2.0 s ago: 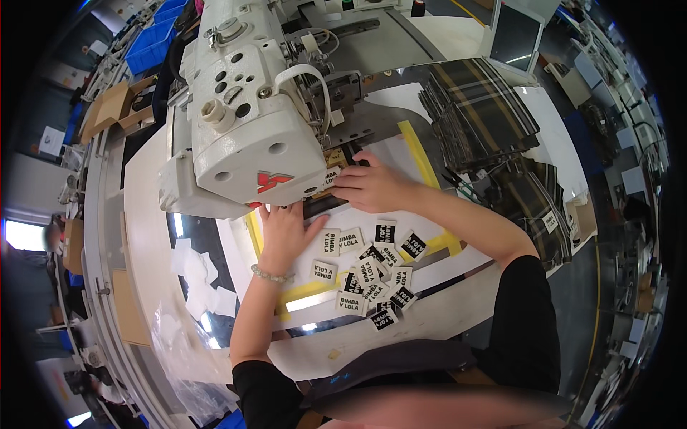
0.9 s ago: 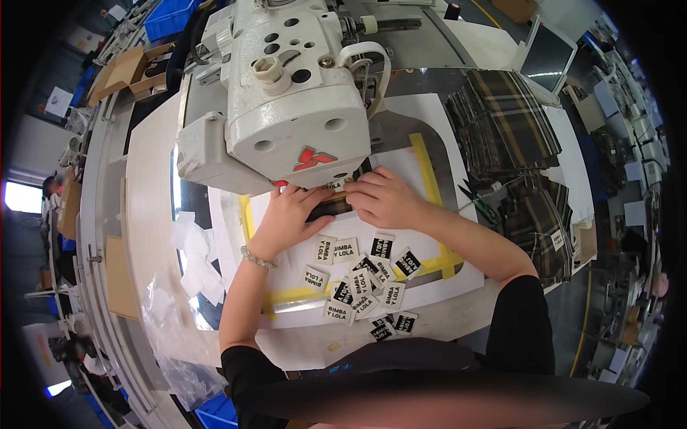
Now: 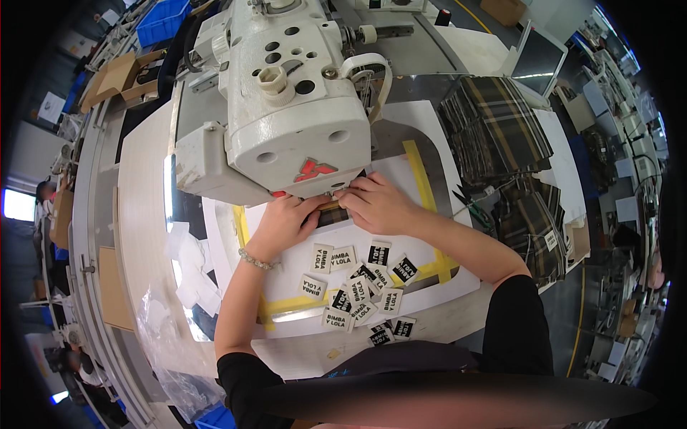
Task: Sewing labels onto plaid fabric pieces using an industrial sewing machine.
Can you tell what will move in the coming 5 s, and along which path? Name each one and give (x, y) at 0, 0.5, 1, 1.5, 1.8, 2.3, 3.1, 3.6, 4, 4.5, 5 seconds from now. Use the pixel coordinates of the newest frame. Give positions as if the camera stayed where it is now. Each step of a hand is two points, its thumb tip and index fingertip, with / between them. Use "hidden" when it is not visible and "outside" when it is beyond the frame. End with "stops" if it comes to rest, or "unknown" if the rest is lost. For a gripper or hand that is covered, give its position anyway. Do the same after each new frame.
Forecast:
plaid fabric piece: (333, 214) (330, 214) (333, 214) (332, 214) (332, 214) (338, 206) (340, 191) (345, 196) (355, 198) (354, 199) (338, 201)
green-handled thread snips: (473, 209) (473, 209) (473, 209) (473, 209) (473, 209) (473, 209) (473, 209) (472, 208) (472, 204) (478, 220) (467, 228)
left hand: (315, 215)/(324, 200) (313, 212)/(320, 199) (317, 213)/(328, 199) (317, 213)/(325, 199) (317, 212)/(325, 200) (318, 213)/(325, 201) (310, 203)/(309, 193) (294, 227)/(303, 212) (307, 227)/(322, 216) (307, 219)/(310, 215) (311, 236)/(321, 222)
right hand: (354, 212)/(344, 202) (352, 212)/(341, 200) (352, 212)/(342, 201) (351, 212)/(344, 203) (349, 212)/(344, 204) (356, 218)/(350, 214) (419, 233)/(416, 230) (472, 231)/(477, 206) (484, 220)/(479, 201) (478, 225)/(480, 212) (465, 234)/(465, 217)

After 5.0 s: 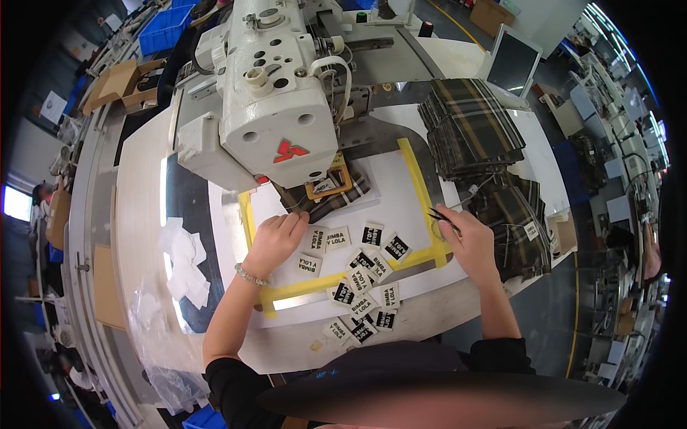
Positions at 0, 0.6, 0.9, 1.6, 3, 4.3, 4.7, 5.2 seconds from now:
plaid fabric piece: (322, 196) (321, 196) (318, 201) (339, 261) (289, 317) (391, 285) (397, 282) (416, 271)
white BIMBA Y LOLA label: (324, 186) (324, 186) (327, 188) (347, 275) hidden (396, 312) (396, 310) (412, 300)
green-handled thread snips: (444, 220) (389, 205) (354, 198) (427, 249) (426, 179) (452, 199) stops
left hand: (296, 229)/(305, 215) (306, 229)/(312, 219) (304, 230)/(310, 219) (363, 308)/(370, 300) (256, 302)/(238, 307) (338, 302)/(306, 257) (366, 309)/(327, 255) (356, 301)/(345, 268)
right hand: (442, 224)/(442, 209) (384, 214)/(382, 194) (358, 203)/(350, 191) (417, 263)/(416, 242) (424, 193)/(424, 172) (431, 285)/(412, 270) (442, 283)/(419, 273) (449, 274)/(439, 248)

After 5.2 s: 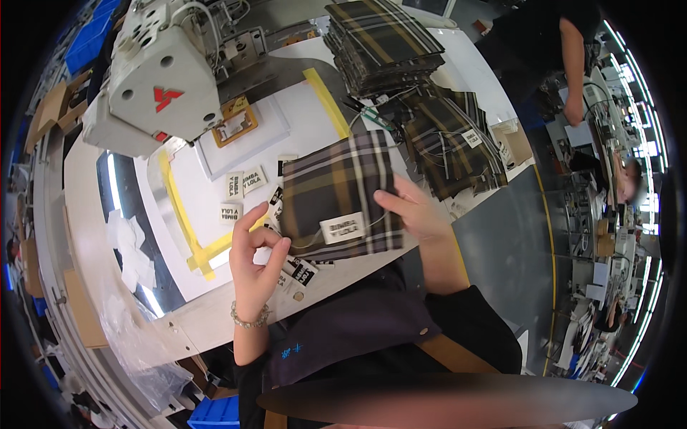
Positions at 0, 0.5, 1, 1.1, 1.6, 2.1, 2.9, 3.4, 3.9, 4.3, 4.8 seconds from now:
plaid fabric piece: (341, 196) (447, 140) stops
white BIMBA Y LOLA label: (342, 228) (462, 153) stops
white backing sheet: hidden hidden (150, 276) (150, 276) (150, 266) (129, 262) (258, 177) (256, 166) (243, 163) (266, 184) (256, 184)
left hand: (282, 240)/(261, 206) (264, 223)/(258, 209) (155, 298)/(143, 296) (160, 298)/(145, 295) (158, 272)/(149, 266) (139, 263)/(128, 256) (260, 182)/(252, 157) (255, 180)/(246, 155) (251, 188)/(241, 168) (266, 215)/(240, 180) (248, 216)/(223, 189)
right hand: (378, 192)/(362, 168) (503, 126)/(514, 104) (474, 97)/(496, 75) (452, 93)/(467, 67) (400, 103)/(406, 69) (329, 113)/(309, 100) (258, 184)/(260, 173) (257, 171)/(268, 163) (265, 177)/(263, 157) (260, 195)/(255, 184) (253, 192)/(249, 195)

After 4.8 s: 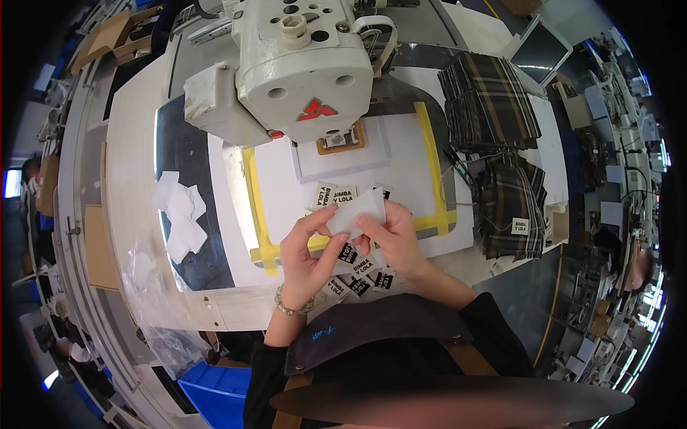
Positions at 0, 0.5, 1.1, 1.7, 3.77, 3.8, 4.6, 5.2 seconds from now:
white backing sheet: (360, 212) (389, 201) (370, 209) (361, 188) (344, 164) (344, 166) (341, 152) (339, 155)
white backing sheet: (343, 219) (270, 198) (250, 216) stops
left hand: (341, 237)/(328, 207) (268, 217)/(243, 194) (337, 220)/(326, 197) (344, 203)/(359, 192) (333, 191)/(340, 184) (332, 190)/(339, 183) (338, 185)/(340, 166) (337, 185)/(341, 167)
right hand: (356, 219)/(348, 218) (392, 205)/(390, 226) (382, 206)/(376, 218) (366, 199)/(364, 174) (357, 181)/(350, 174) (358, 182)/(350, 174) (348, 191)/(350, 176) (349, 192)/(345, 174)

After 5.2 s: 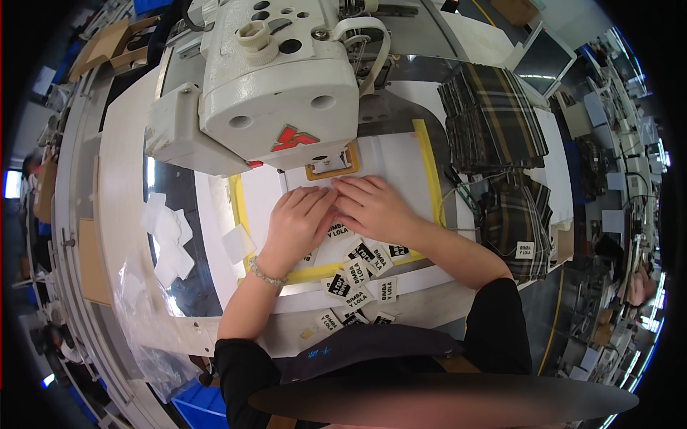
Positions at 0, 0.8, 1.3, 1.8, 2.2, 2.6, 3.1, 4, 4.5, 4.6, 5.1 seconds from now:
white backing sheet: (332, 179) (331, 175) (329, 175) (329, 170) (337, 177) (346, 170) (338, 170) (337, 178) stops
left hand: (330, 212)/(334, 192) (330, 216)/(333, 186) (336, 219)/(329, 186) (328, 214)/(328, 184) (328, 200)/(331, 181) (333, 189)/(339, 169) (330, 197)/(335, 183) (347, 222)/(337, 192) (348, 224)/(337, 194) (349, 224)/(337, 193) (353, 219)/(343, 186)
right hand: (343, 218)/(339, 199) (345, 224)/(336, 201) (345, 223)/(334, 202) (343, 219)/(333, 199) (351, 191)/(350, 187) (365, 170)/(366, 168) (358, 176)/(361, 174) (343, 196)/(346, 194) (346, 196)/(349, 192) (346, 195)/(349, 192) (350, 187)/(349, 183)

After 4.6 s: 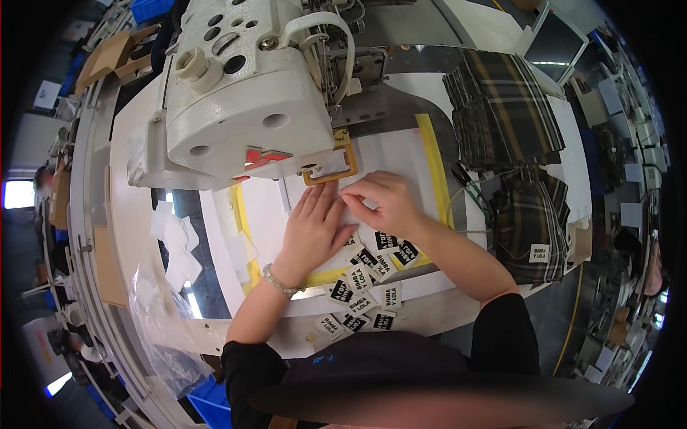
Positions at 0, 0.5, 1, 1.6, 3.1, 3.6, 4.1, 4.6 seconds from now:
white backing sheet: (336, 181) (334, 179) (340, 180) (351, 178) hidden hidden hidden (330, 173)
plaid fabric piece: (513, 102) (513, 102) (513, 102) (513, 102) (515, 79) (516, 95) (521, 93) (528, 111)
left hand: (353, 226)/(339, 195) (357, 221)/(345, 188) (349, 217)/(346, 185) (360, 199)/(355, 161) (509, 144)/(515, 104) (510, 156)/(509, 137) (515, 154)/(503, 140) (503, 138)/(505, 138)
right hand: (347, 198)/(349, 194) (351, 189)/(350, 184) (361, 188)/(361, 184) (364, 188)/(363, 184) (515, 126)/(521, 108) (531, 155)/(529, 138) (530, 154)/(526, 138) (555, 151)/(558, 127)

